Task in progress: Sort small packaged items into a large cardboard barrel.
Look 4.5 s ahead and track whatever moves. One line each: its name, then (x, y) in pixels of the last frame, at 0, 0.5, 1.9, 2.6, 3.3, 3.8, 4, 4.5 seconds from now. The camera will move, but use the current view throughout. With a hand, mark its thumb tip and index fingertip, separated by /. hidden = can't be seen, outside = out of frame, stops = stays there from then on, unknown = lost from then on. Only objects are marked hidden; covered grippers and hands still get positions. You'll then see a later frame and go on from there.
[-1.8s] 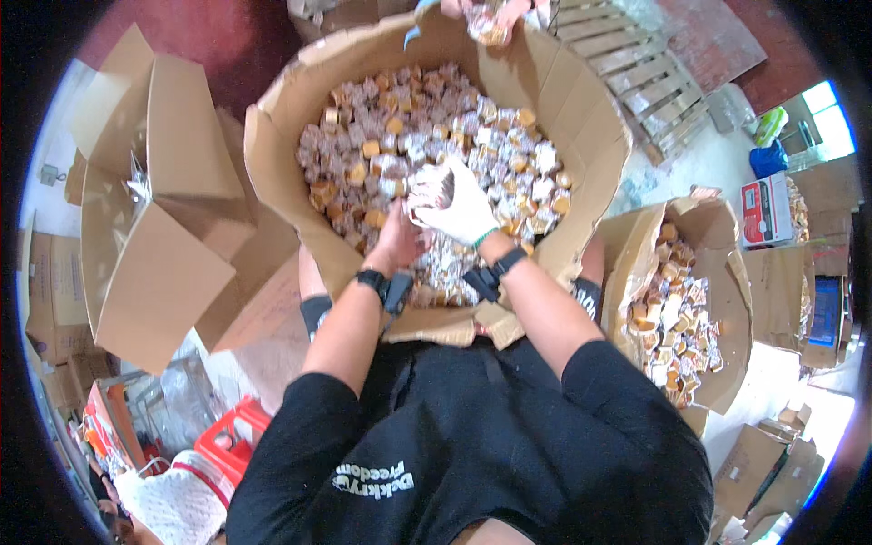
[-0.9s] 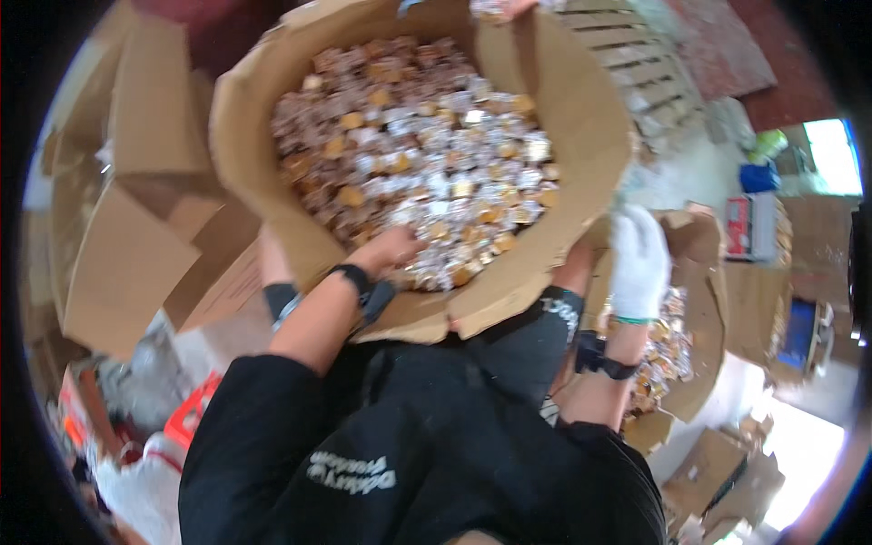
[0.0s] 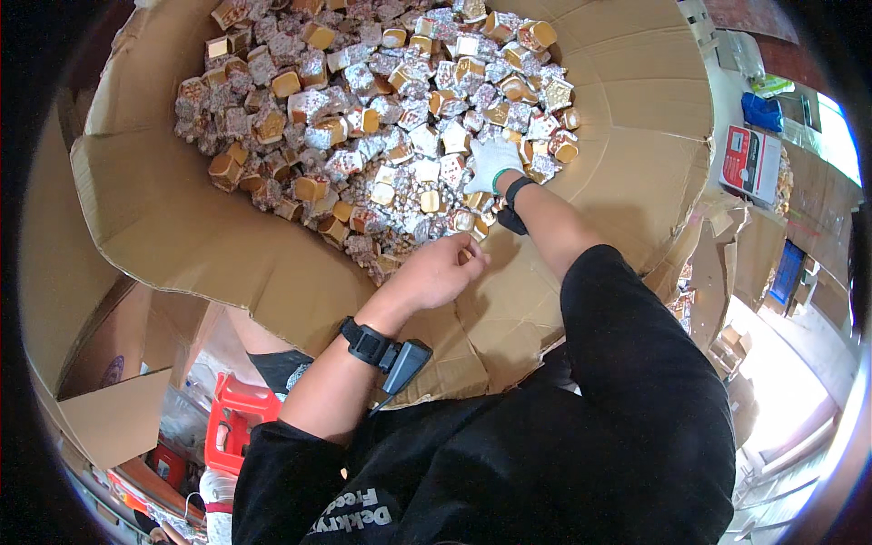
bunch of gingerbread house ornaments: hidden (443, 136) (408, 179) (370, 188) (392, 205) (374, 198) (387, 185) (374, 194)
left hand: (482, 262)/(473, 261) (475, 251)/(465, 251) (395, 180)/(381, 165) (319, 193)/(329, 180) (357, 204)/(380, 187) (330, 199)/(352, 200) (356, 179)/(382, 181) (347, 182)/(355, 174)
right hand: (472, 189)/(480, 149) (463, 191)/(448, 153) (390, 152)/(386, 158) (363, 239)/(401, 193) (423, 167)/(416, 170) (387, 176)/(397, 177) (408, 157)/(413, 142) (421, 161)/(440, 155)

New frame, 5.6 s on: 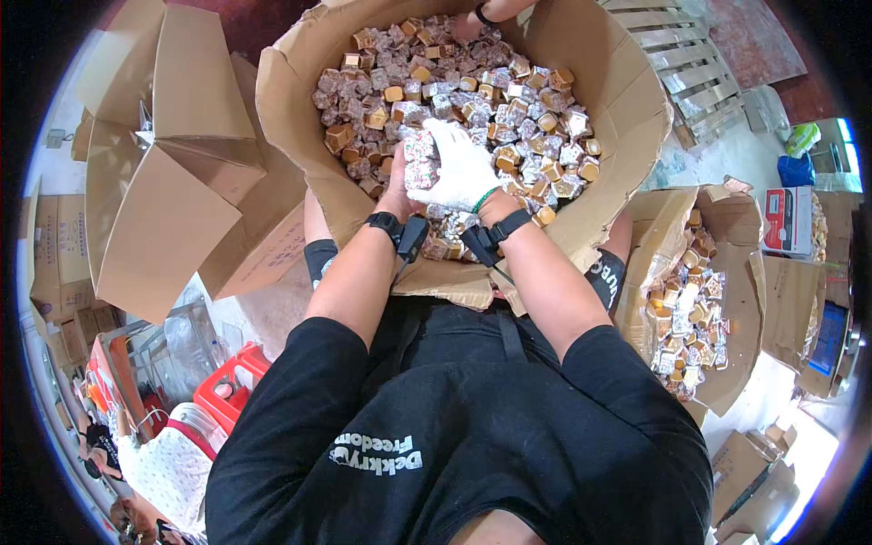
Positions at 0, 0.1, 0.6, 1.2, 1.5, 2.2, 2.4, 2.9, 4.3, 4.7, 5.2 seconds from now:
bunch of gingerbread house ornaments: (420, 159) (441, 146) (725, 330) hidden hidden hidden hidden hidden hidden hidden hidden
bunch of gingerbread house ornaments: hidden hidden hidden hidden (417, 139) (426, 150) (437, 153) (426, 145) (430, 153) (421, 149) (456, 174)
left hand: (408, 135)/(442, 131) (420, 133)/(456, 137) (484, 205)/(477, 213) (504, 209)/(501, 216) (503, 225)/(501, 234) (499, 239)/(503, 242) (487, 242)/(478, 251) (486, 259)/(491, 260) (405, 141)/(427, 148) (396, 146)/(428, 142) (445, 153)/(440, 154)
right hand: (417, 186)/(431, 120) (431, 174)/(454, 111) (735, 307)/(753, 305) (423, 123)/(428, 118) (423, 144)/(429, 130) (417, 160)/(427, 152) (443, 149)/(444, 154) (418, 138)/(422, 152) (438, 156)/(443, 174) (425, 168)/(443, 149) (476, 138)/(479, 154)

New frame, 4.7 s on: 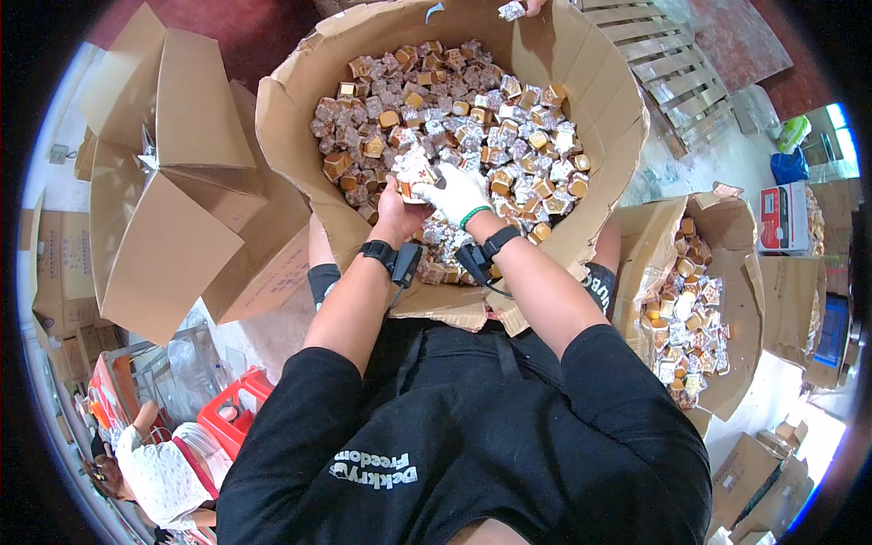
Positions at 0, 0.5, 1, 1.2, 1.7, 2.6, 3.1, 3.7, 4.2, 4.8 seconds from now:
bunch of gingerbread house ornaments: (414, 176) (449, 199) (429, 214) (446, 187) (422, 169) (418, 174) (417, 171) (694, 279) hidden hidden
left hand: (390, 174)/(421, 168) (437, 180)/(432, 180) (406, 194)/(415, 200) (425, 167)/(451, 173) (402, 158)/(434, 154) (402, 158)/(432, 155) (405, 161)/(433, 159) (471, 217)/(465, 226) (473, 210)/(471, 218) (493, 229)/(492, 236)
right hand: (418, 195)/(436, 176) (467, 163)/(471, 178) (437, 187)/(439, 186) (460, 168)/(453, 175) (409, 195)/(439, 138) (409, 206)/(429, 142) (407, 204)/(429, 134) (712, 248)/(739, 250) (494, 37)/(507, 41) (534, 135)/(563, 125)

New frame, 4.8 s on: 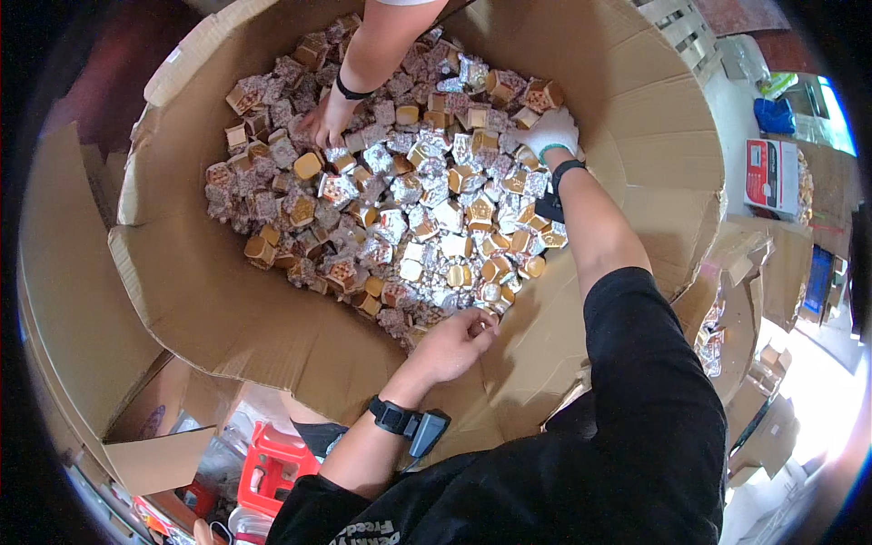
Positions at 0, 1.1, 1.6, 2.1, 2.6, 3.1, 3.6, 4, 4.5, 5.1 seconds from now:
bunch of gingerbread house ornaments: (523, 125) (522, 124) (451, 230) (415, 278) (413, 286) (436, 294) (433, 278) (391, 296) (433, 322) hidden
left hand: (493, 334)/(490, 331) (495, 326)/(492, 324) (423, 248)/(433, 247) (409, 262)/(395, 262) (375, 269)/(402, 269) (396, 281)/(408, 285) (394, 273)/(422, 279) (363, 265)/(405, 265) (414, 289)/(406, 269) (462, 328)/(444, 317)
right hand: (517, 137)/(554, 116) (515, 137)/(542, 109) (467, 265)/(448, 211) (411, 333)/(421, 259) (424, 279)/(439, 259) (469, 254)/(455, 250) (454, 243)/(457, 240) (420, 311)/(445, 241) (420, 349)/(457, 267) (718, 364)/(746, 345)

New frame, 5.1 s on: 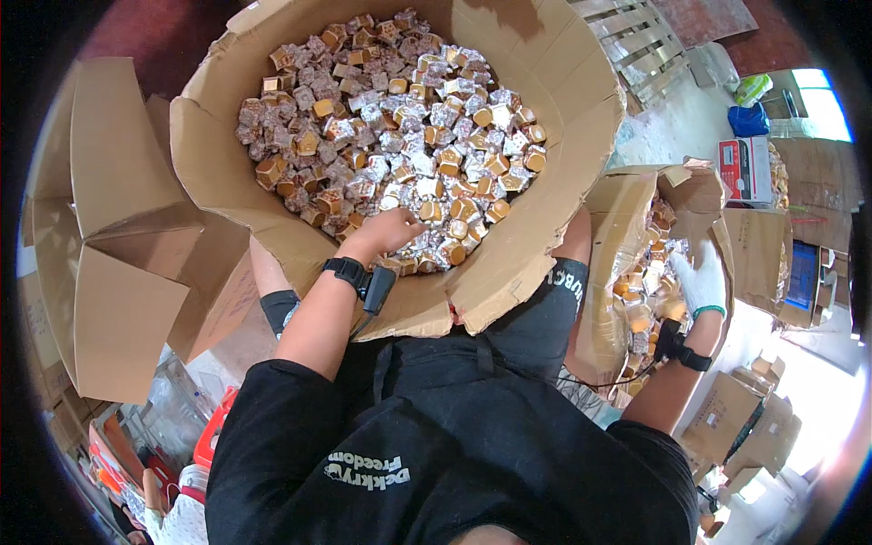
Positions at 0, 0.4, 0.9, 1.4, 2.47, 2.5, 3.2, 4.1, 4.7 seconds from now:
bunch of gingerbread house ornaments: hidden hidden hidden hidden (377, 174) (378, 177) (372, 178) (392, 191) (394, 197)
left hand: (424, 229)/(412, 229) (448, 215)/(439, 218) (451, 236)/(445, 236) (450, 226)/(448, 228) (379, 189)/(382, 180) (383, 190)/(386, 185) (386, 191)/(372, 182) (357, 175)/(375, 181) (363, 183)/(386, 202)
right hand: (678, 255)/(705, 241) (470, 43)/(493, 49) (534, 133)/(526, 114) (533, 126)/(526, 116) (398, 164)/(393, 161) (403, 164)/(397, 163) (381, 212)/(378, 194) (410, 160)/(414, 170) (399, 165)/(407, 174)

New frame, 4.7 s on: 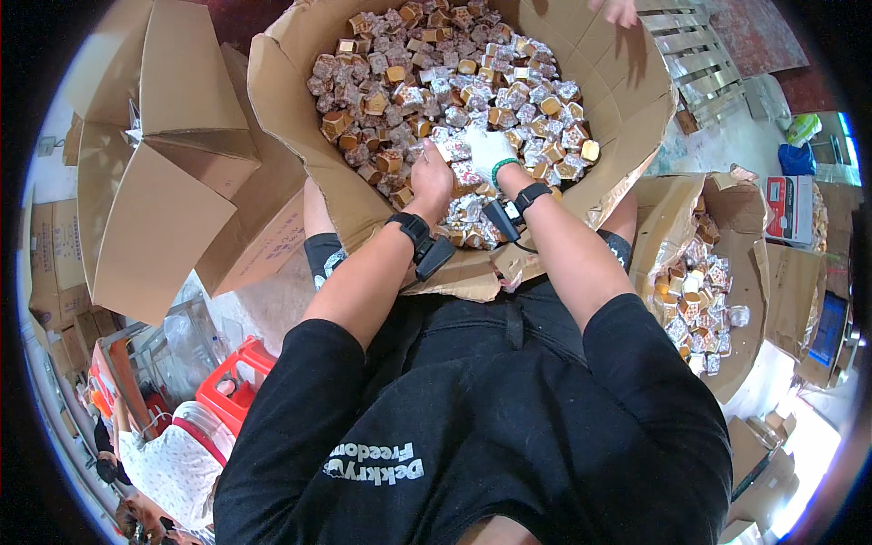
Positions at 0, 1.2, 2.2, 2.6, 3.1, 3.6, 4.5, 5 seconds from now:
bunch of gingerbread house ornaments: (458, 161) (430, 153) (707, 259) hidden hidden hidden hidden hidden
bunch of gingerbread house ornaments: hidden hidden hidden hidden hidden hidden (475, 124) (437, 142)
left hand: (431, 139)/(449, 164) (414, 115)/(452, 119) (484, 188)/(474, 194) (486, 177)/(478, 187) (507, 187)/(500, 195) (507, 193)/(507, 201) (461, 126)/(475, 154) (424, 132)/(442, 144)
right hand: (467, 131)/(472, 144) (430, 178)/(440, 115) (732, 230)/(762, 238) outside (565, 129)/(585, 137) (547, 156)/(580, 171) (465, 133)/(484, 132) (448, 162)/(451, 127)

